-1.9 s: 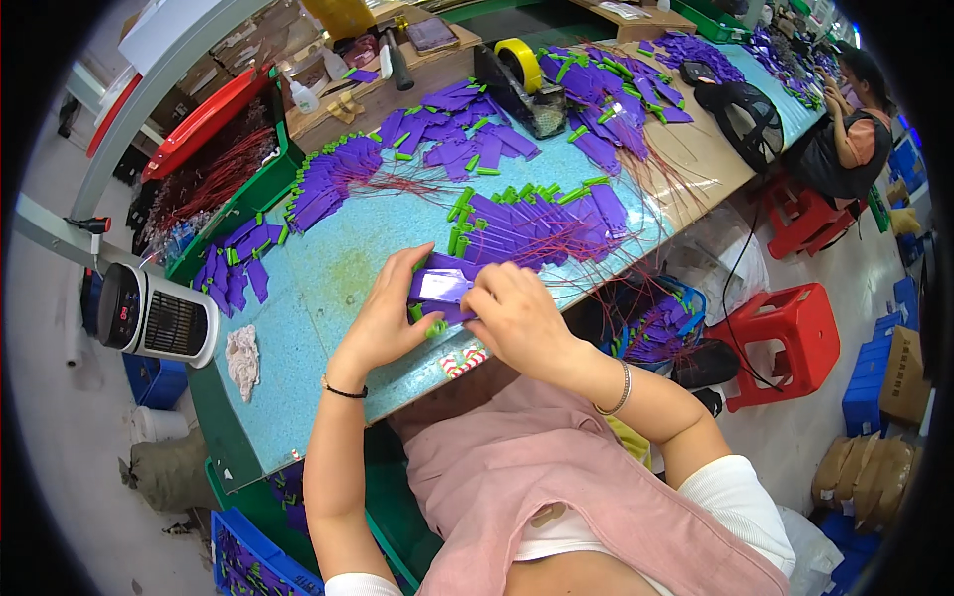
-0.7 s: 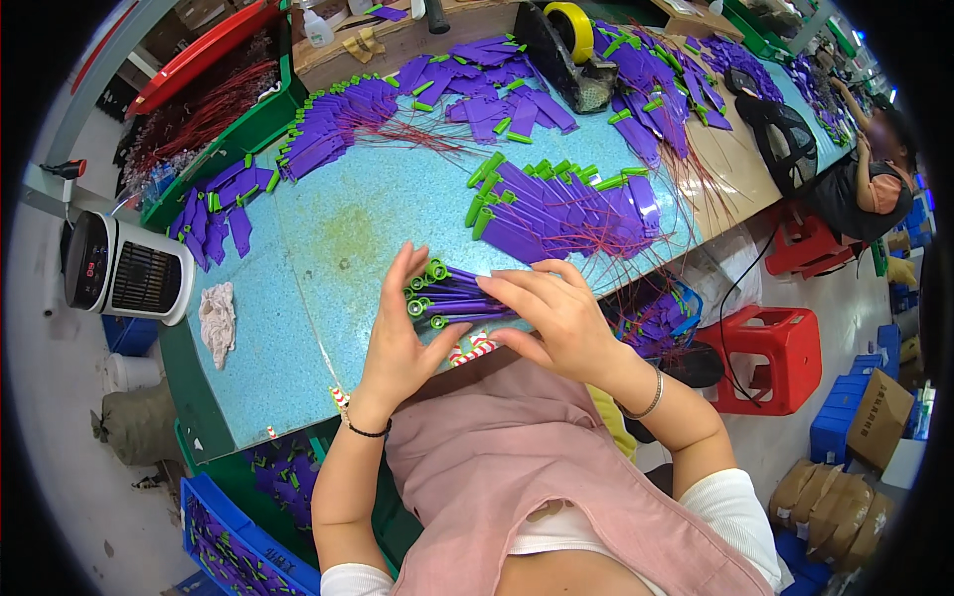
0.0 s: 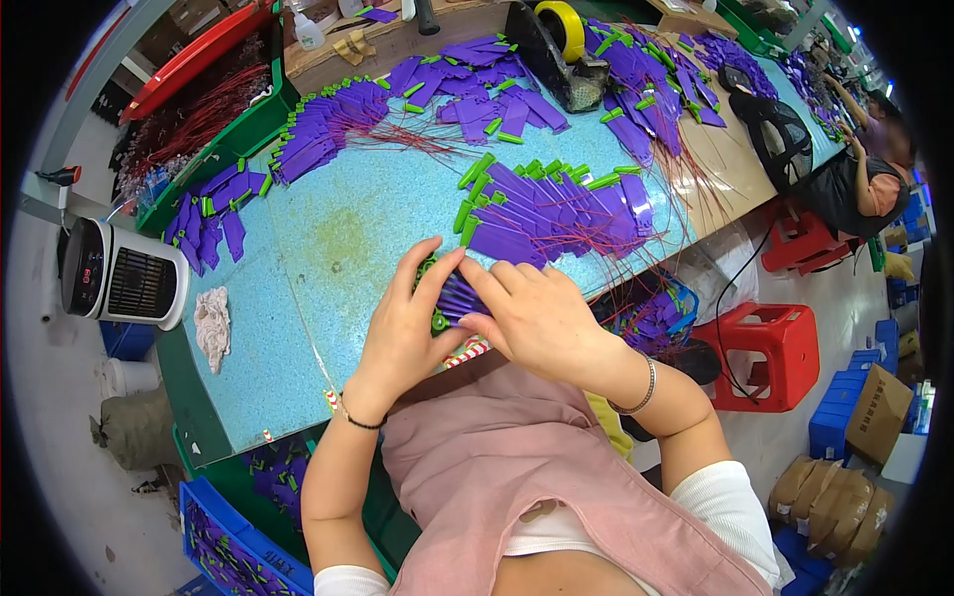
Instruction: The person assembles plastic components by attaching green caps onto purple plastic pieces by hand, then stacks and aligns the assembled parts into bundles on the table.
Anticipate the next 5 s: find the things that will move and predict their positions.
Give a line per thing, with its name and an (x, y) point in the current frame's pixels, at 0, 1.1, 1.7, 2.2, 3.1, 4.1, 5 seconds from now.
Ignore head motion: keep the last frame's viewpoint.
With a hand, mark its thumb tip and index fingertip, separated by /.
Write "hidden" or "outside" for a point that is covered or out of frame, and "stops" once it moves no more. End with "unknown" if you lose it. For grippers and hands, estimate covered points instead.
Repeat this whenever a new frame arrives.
bundle of purple pieces with green caps: (455, 295) (474, 285) (447, 297) (440, 293) (417, 305) (409, 305) (407, 296)
left hand: (468, 329)/(453, 247) (476, 332)/(452, 228) (402, 290)/(385, 225) (481, 367)/(411, 280) (444, 349)/(382, 291) (429, 350)/(408, 311) (444, 351)/(413, 305)
right hand: (472, 323)/(467, 268) (498, 338)/(490, 238) (465, 337)/(441, 235) (463, 405)/(433, 279) (459, 349)/(437, 278) (439, 354)/(426, 307) (434, 312)/(430, 296)

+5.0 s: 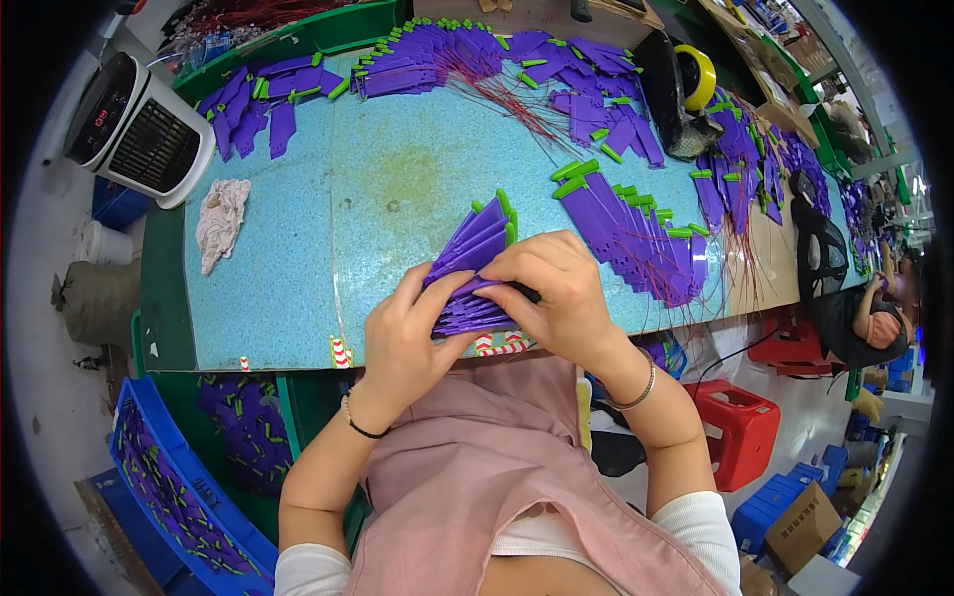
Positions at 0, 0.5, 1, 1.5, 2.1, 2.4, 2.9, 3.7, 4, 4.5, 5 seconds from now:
bundle of purple pieces with green caps: (474, 268) (468, 273) (461, 275) (454, 257) (769, 184) (728, 132) (742, 142) stops
bundle of green-capped purple pieces with red wires: (634, 235) (634, 235) (634, 235) (634, 235) (634, 235) (634, 235) (636, 248) (628, 240) (617, 232) (616, 206) (611, 195)
single purple piece with green cap: hidden hidden hidden hidden hidden hidden hidden hidden hidden (559, 238) (586, 260)
left hand: (475, 335)/(466, 277) (471, 330)/(457, 275) (467, 317)/(415, 236) (444, 295)/(410, 231) (541, 341)/(549, 298) (548, 344)/(562, 314) (564, 250)/(591, 176) (583, 272)/(604, 175) (585, 270)/(597, 183) (535, 253)/(532, 221) (585, 275)/(551, 256)
right hand: (488, 294)/(495, 276) (489, 291)/(490, 280) (477, 256)/(478, 190) (470, 309)/(514, 209) (728, 177)/(764, 160) (723, 134)/(760, 143) (697, 247)/(704, 258) (656, 245)/(667, 237) (589, 276)/(661, 205) (601, 232)/(658, 188) (594, 222)/(644, 195)

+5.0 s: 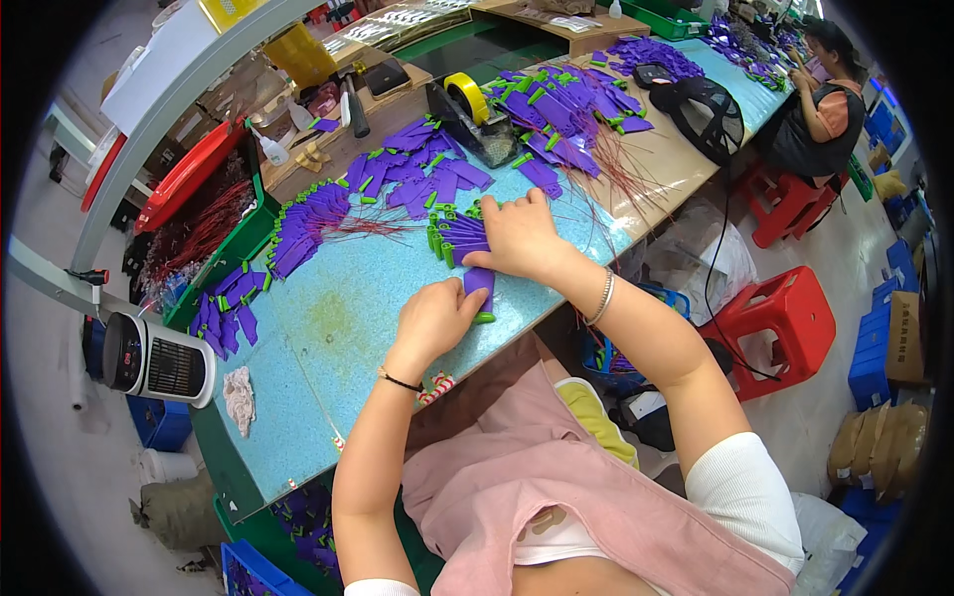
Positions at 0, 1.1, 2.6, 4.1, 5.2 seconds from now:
bundle of green-capped purple pieces with red wires: (464, 234) (460, 240) (489, 274) (484, 301) (475, 293)
single purple piece with green cap: (479, 292) (454, 277) hidden hidden hidden
left hand: (483, 303)/(453, 307) (454, 290)/(434, 253) (479, 313)/(470, 251) (491, 339)/(457, 256) (444, 284)/(442, 254)
right hand: (467, 262)/(494, 212) (473, 271)/(487, 208) (516, 229)/(531, 223) (494, 273)/(494, 252) (494, 348)/(492, 238)

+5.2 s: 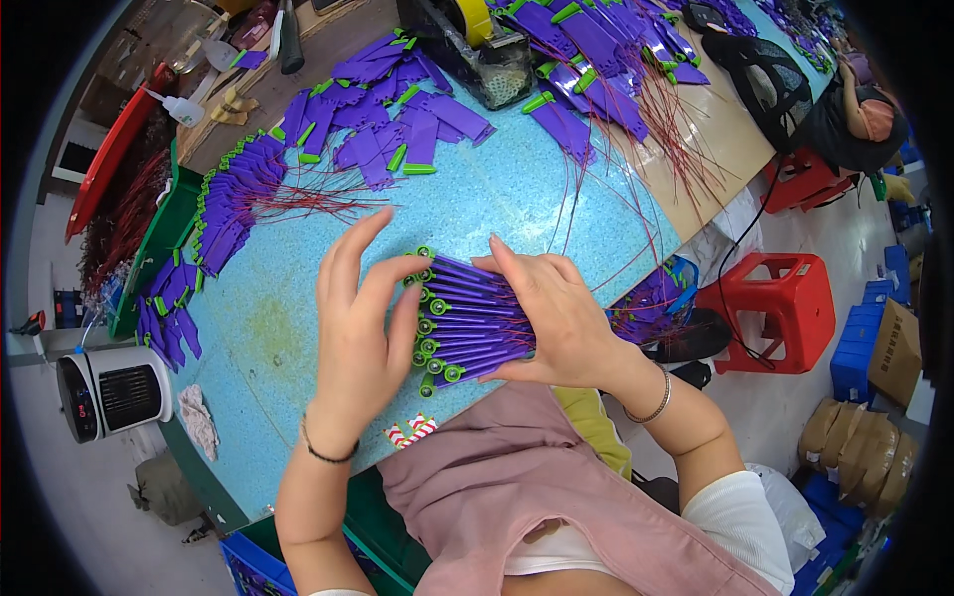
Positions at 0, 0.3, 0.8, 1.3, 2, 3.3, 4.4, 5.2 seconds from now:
bundle of green-capped purple pieces with red wires: (470, 319) (473, 323) (469, 319) (440, 243) (440, 256) stops
single green-capped purple piece with red wire: hidden hidden hidden (299, 315) (415, 410) (414, 409) (426, 434) (460, 418)
left hand: (423, 300)/(420, 259) (445, 277)/(451, 262) (457, 268)/(460, 258) (315, 331)/(318, 309) (410, 424)/(406, 417) (436, 428)/(438, 413) (422, 435)/(411, 432) (466, 439)/(459, 419)
right hand: (491, 374)/(498, 237) (489, 377)/(500, 238) (483, 370)/(506, 227) (464, 280)/(477, 169) (437, 411)/(411, 400) (457, 417)/(448, 414) (459, 437)/(433, 423) (479, 446)/(477, 423)

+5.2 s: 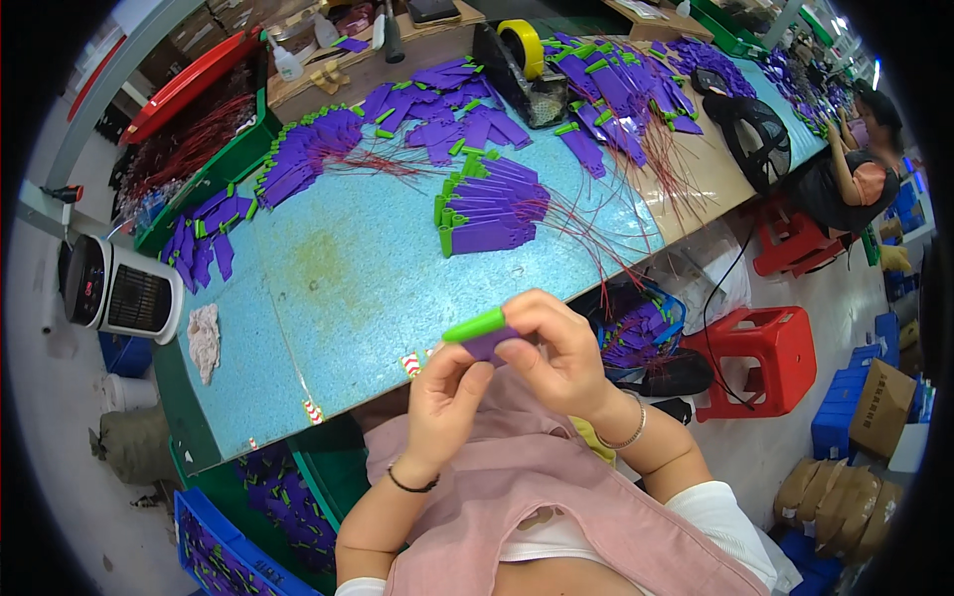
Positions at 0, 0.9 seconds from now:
bundle of green-capped purple pieces with red wires: (490, 204) (475, 235)
left hand: (481, 364)/(478, 346) (452, 280)/(427, 193)
right hand: (498, 354)/(500, 331) (472, 199)/(468, 187)

